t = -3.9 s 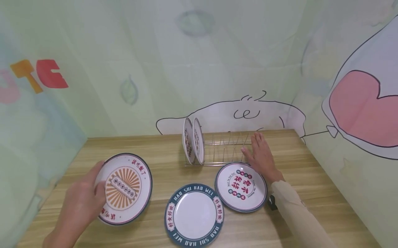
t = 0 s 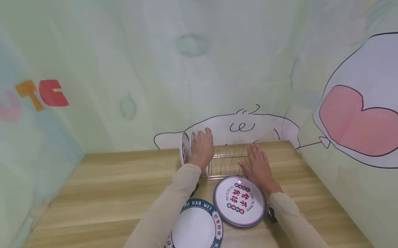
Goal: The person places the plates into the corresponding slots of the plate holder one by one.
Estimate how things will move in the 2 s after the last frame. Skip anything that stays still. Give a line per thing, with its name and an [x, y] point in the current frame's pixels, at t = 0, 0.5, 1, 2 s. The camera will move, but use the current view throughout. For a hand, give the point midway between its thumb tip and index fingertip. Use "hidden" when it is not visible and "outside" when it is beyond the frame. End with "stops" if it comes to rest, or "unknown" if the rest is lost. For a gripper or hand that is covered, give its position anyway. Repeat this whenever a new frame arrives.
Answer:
white plate with orange sunburst: [207, 164] [207, 163] [207, 164] [205, 156]
left hand: [199, 135] [197, 137] [198, 136] [192, 141]

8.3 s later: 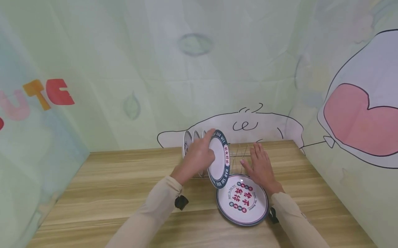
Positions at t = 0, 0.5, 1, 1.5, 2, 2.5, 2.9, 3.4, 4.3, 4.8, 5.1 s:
teal-rimmed lettered plate: [218, 159] [216, 153] [215, 151] [218, 161] [218, 164] [219, 165] [220, 164] [220, 164] [216, 153] stops
left hand: [204, 139] [203, 135] [204, 134] [209, 136] [211, 138] [213, 139] [211, 138] [210, 137] [197, 129] [189, 132] [190, 136]

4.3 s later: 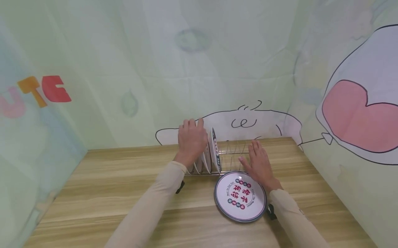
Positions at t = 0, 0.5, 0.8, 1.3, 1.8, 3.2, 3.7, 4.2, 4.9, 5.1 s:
white plate with red characters: [241, 196] [241, 196] [241, 196] [241, 196] [241, 196] [242, 194] [248, 193] [252, 193] [247, 163] [244, 158]
left hand: [196, 126] [187, 130] [188, 133] stops

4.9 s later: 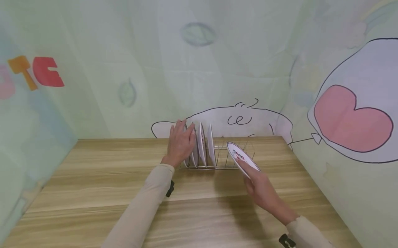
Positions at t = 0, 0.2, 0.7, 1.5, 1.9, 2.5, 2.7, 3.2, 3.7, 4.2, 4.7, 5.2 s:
white plate with red characters: [243, 158] [240, 153] [233, 141] [232, 127] [229, 127] [223, 131] [222, 133] [220, 137] [220, 140] stops
right hand: [232, 166] [230, 161] [226, 148] [225, 131] [221, 128] [216, 130] [214, 132] [210, 135] [209, 137] [209, 137] [209, 137] [214, 133]

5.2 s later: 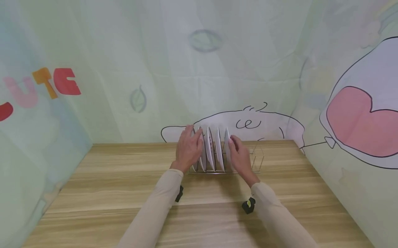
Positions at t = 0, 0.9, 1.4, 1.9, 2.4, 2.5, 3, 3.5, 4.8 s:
white plate with orange sunburst: [210, 149] [210, 149] [210, 149] [201, 151] [192, 152] [190, 153] stops
teal-rimmed lettered plate: [220, 149] [220, 149] [220, 149] [210, 151] [202, 153] [201, 153] [198, 154] stops
white plate with red characters: [228, 147] [228, 149] [228, 149] [219, 152] [211, 153] [210, 153] [208, 153] [208, 153] [207, 157]
wire plate rack: [225, 161] [225, 161] [225, 161] [218, 163] [210, 165] [208, 165] [206, 166] [207, 167] [208, 171]
white patterned plate with dark rim: [195, 167] [195, 167] [195, 167] [185, 169] [176, 170] [174, 170] [171, 171] [170, 136] [171, 134]
white plate with reddish pattern: [203, 156] [203, 156] [203, 156] [193, 157] [184, 156] [182, 156] [179, 156] [180, 156] [179, 137]
left hand: [194, 133] [194, 133] [193, 133] [184, 135] [174, 136] [172, 137] [169, 137] [173, 136] [171, 134]
right hand: [223, 137] [246, 141] [244, 144] [236, 145] [228, 148] [226, 148] [222, 146] [219, 147] [221, 155]

